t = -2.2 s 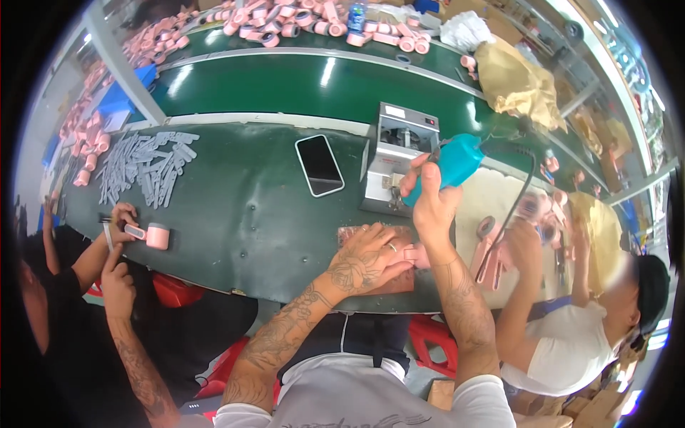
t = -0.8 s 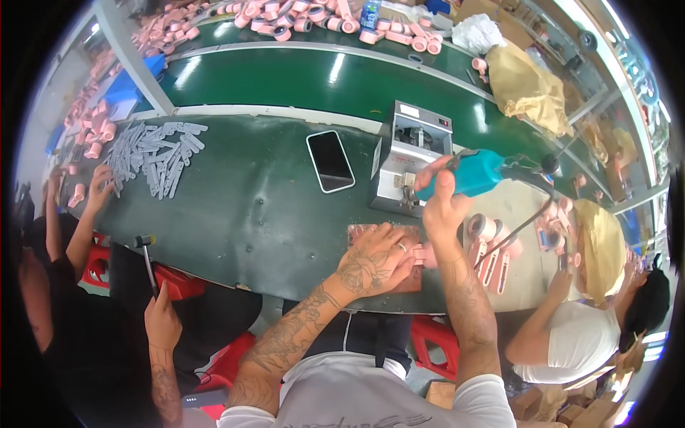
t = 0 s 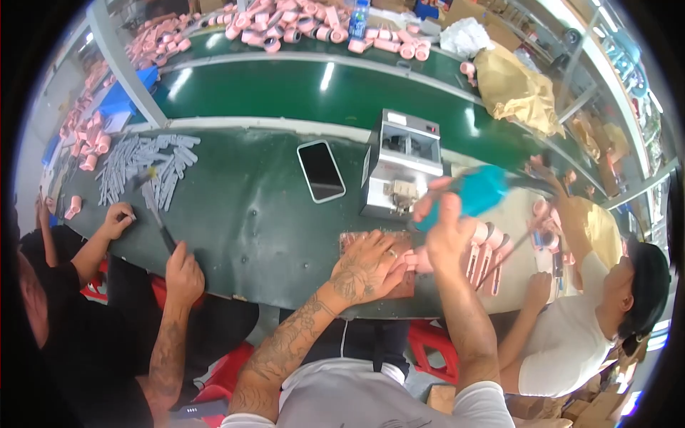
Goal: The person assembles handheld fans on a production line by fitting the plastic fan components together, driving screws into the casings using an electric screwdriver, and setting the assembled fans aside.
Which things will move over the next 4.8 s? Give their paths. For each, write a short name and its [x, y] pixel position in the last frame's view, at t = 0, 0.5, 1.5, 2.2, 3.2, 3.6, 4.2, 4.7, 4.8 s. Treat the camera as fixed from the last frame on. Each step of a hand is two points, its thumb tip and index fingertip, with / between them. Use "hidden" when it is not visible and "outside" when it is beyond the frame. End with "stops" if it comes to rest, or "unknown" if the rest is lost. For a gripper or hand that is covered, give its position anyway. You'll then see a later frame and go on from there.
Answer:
teal electric screwdriver: [473, 194] [486, 245] [489, 325] [493, 319] [455, 174] [483, 214] [472, 213] [455, 178] [455, 176]
pink handheld fan: [418, 260] [418, 259] [238, 198] [152, 234] stops
pink handheld fan: [477, 239] [477, 239] [477, 239] [475, 245] [416, 254] [419, 251] [418, 252] stops
left hand: [403, 268]/[402, 250] [400, 271]/[408, 250] [304, 232]/[299, 213] [452, 254]/[453, 242] [407, 267]/[406, 241] stops
right hand: [446, 191]/[433, 187] [465, 253]/[446, 232] [476, 343]/[451, 313] [477, 332]/[460, 303] [429, 174]/[419, 173] [457, 218]/[445, 204] [450, 216]/[437, 217] [431, 175]/[423, 169] [429, 177]/[420, 173]

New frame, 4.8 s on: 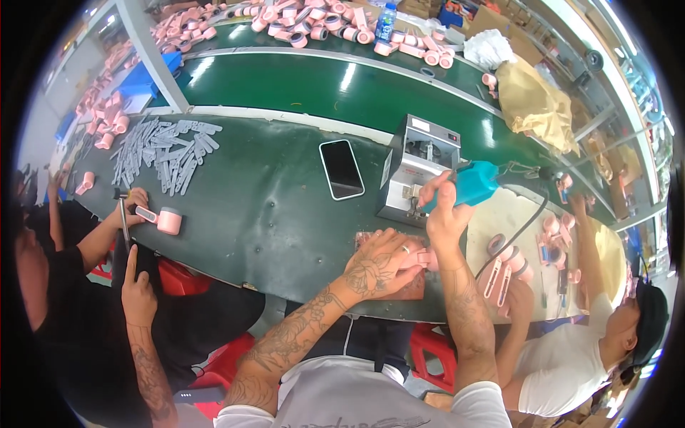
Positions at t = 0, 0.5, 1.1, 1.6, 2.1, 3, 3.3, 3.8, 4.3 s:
teal electric screwdriver: [469, 184] [476, 182] [508, 231] [492, 247] [486, 239] [494, 348] [495, 332] [500, 202] [472, 187]
pink handheld fan: [425, 259] [430, 254] [429, 252] [428, 252] [429, 256] [173, 227] stops
pink handheld fan: [500, 254] [500, 254] hidden hidden hidden [497, 251] [475, 255] [431, 263] [424, 257]
left hand: [415, 269]/[417, 245] [411, 269]/[414, 242] [411, 264]/[415, 243] [408, 269]/[418, 248] [406, 271]/[416, 254] [497, 266]/[484, 253] [455, 266]/[453, 252] [413, 274]/[413, 251] [415, 272]/[413, 246]
right hand: [444, 182]/[435, 178] [451, 183]/[441, 174] [484, 232]/[464, 215] [469, 251]/[454, 237] [466, 249]/[452, 238] [478, 363]/[462, 330] [484, 348]/[464, 315] [481, 204]/[461, 184] [453, 188]/[439, 187]

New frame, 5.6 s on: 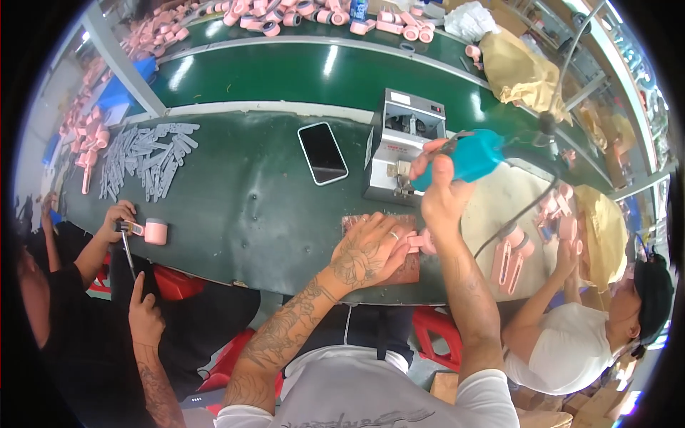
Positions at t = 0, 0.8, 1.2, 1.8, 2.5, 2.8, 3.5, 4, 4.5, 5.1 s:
teal electric screwdriver: [468, 158] [491, 220] [488, 225] [515, 315] [503, 331] [500, 317] [480, 160] [486, 180] [485, 206] [492, 208]
pink handheld fan: [422, 242] [421, 241] [416, 243] [371, 245] [138, 233] stops
pink handheld fan: [510, 242] [510, 242] [510, 242] [510, 242] [491, 227] [485, 233] [424, 247] stops
left hand: [405, 252]/[402, 231] [402, 252]/[408, 230] [402, 254]/[409, 231] [344, 247]/[354, 233] [502, 252]/[483, 240] [470, 244]/[467, 231] [413, 258]/[408, 231] [411, 255]/[407, 226] [409, 258]/[403, 231] [410, 260]/[408, 228]
right hand: [438, 156]/[427, 154] [471, 227]/[451, 208] [464, 235]/[448, 224] [510, 331]/[478, 294] [488, 350]/[465, 313] [489, 336]/[467, 303] [458, 160]/[440, 150] [458, 180]/[443, 173] [464, 211]/[446, 198] [471, 215]/[449, 201]

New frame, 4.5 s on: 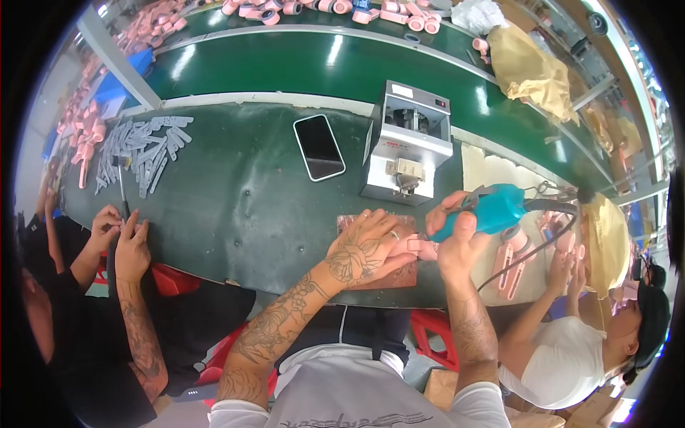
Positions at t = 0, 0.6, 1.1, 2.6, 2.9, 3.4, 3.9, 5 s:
teal electric screwdriver: [490, 211] [498, 214] [498, 216] [502, 223] [492, 219] [495, 189] [468, 158] [487, 235]
left hand: [408, 259]/[402, 230] [409, 261]/[408, 227] [410, 261]/[407, 227] [408, 263]/[409, 233] [409, 263]/[408, 233] [407, 255]/[407, 226] [406, 252]/[403, 232] [408, 257]/[412, 243]
right hand: [467, 217]/[448, 199] [474, 222]/[451, 202] [480, 224]/[455, 203] [483, 235]/[459, 206] [469, 227]/[450, 211] [465, 185]/[448, 173] [447, 160]/[433, 155] [468, 244]/[447, 227]

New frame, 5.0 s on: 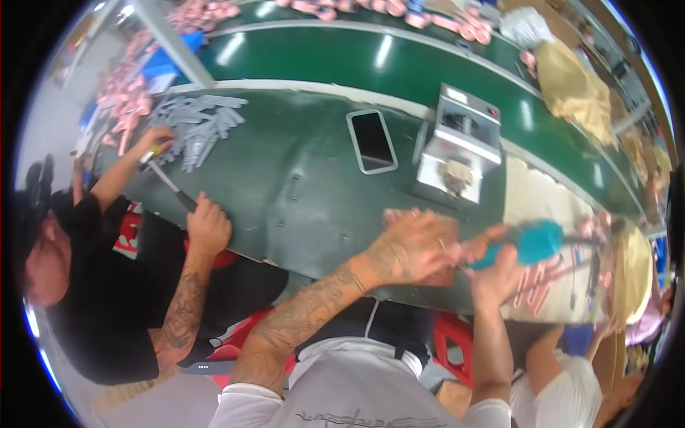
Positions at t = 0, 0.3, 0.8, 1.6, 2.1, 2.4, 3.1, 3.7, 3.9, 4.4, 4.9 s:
teal electric screwdriver: [527, 244] [514, 318] [522, 330] [564, 254] [516, 161] [547, 211] [527, 207] [519, 164] [513, 160] [538, 235] [532, 235]
pink handheld fan: [458, 254] [330, 188] [274, 191] [184, 198] [184, 198] [184, 198] [184, 198] [184, 198] [184, 198] [184, 198] hidden
pink handheld fan: [529, 254] [529, 254] [529, 254] [468, 249] [462, 246] [467, 243] [459, 242] [458, 247] [458, 245] stops
left hand: [448, 258]/[453, 244] [319, 201]/[320, 189] [528, 285]/[512, 274] [444, 247]/[451, 229] [449, 255]/[451, 229] [450, 254]/[453, 226] [450, 256]/[450, 229] [445, 256]/[451, 231] stops
right hand: [508, 250]/[489, 232] [491, 329]/[477, 295] [501, 337]/[492, 311] [559, 263]/[527, 222] [494, 158]/[481, 155] [522, 209]/[503, 192] [506, 208]/[489, 205] [493, 156]/[482, 152] [494, 158]/[482, 157] [519, 238]/[498, 215] [508, 235]/[491, 227]

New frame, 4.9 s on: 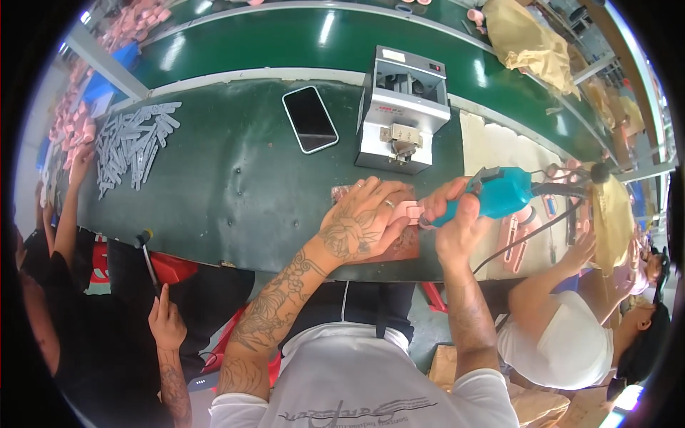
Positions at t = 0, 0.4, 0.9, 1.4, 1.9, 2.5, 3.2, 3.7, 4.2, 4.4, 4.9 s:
teal electric screwdriver: [493, 194] [535, 291] [508, 308] [511, 292] [509, 150] [484, 140] [480, 168] [474, 119] [507, 172] [495, 187] [488, 194]
pink handheld fan: [415, 212] [330, 183] [133, 222] stops
pink handheld fan: [514, 223] [514, 223] [514, 223] [494, 221] [423, 210] [418, 209] [415, 210] [416, 213] [421, 213] [416, 210] [415, 210]
left hand: [401, 224]/[405, 201] [299, 205]/[306, 193] [511, 234]/[488, 219] [471, 223]/[471, 211] [402, 218]/[404, 194] [406, 222]/[401, 193] [408, 223]/[397, 201] [401, 220]/[401, 194] [400, 221]/[398, 199] stops
right hand: [466, 197]/[447, 191] [525, 310]/[484, 271] [494, 331]/[464, 289] [499, 311]/[472, 274] [487, 155]/[455, 126] [451, 134]/[433, 134] [453, 171]/[439, 167] [443, 112]/[431, 109] [474, 170]/[453, 153] [467, 193]/[448, 173] [461, 200]/[444, 192]

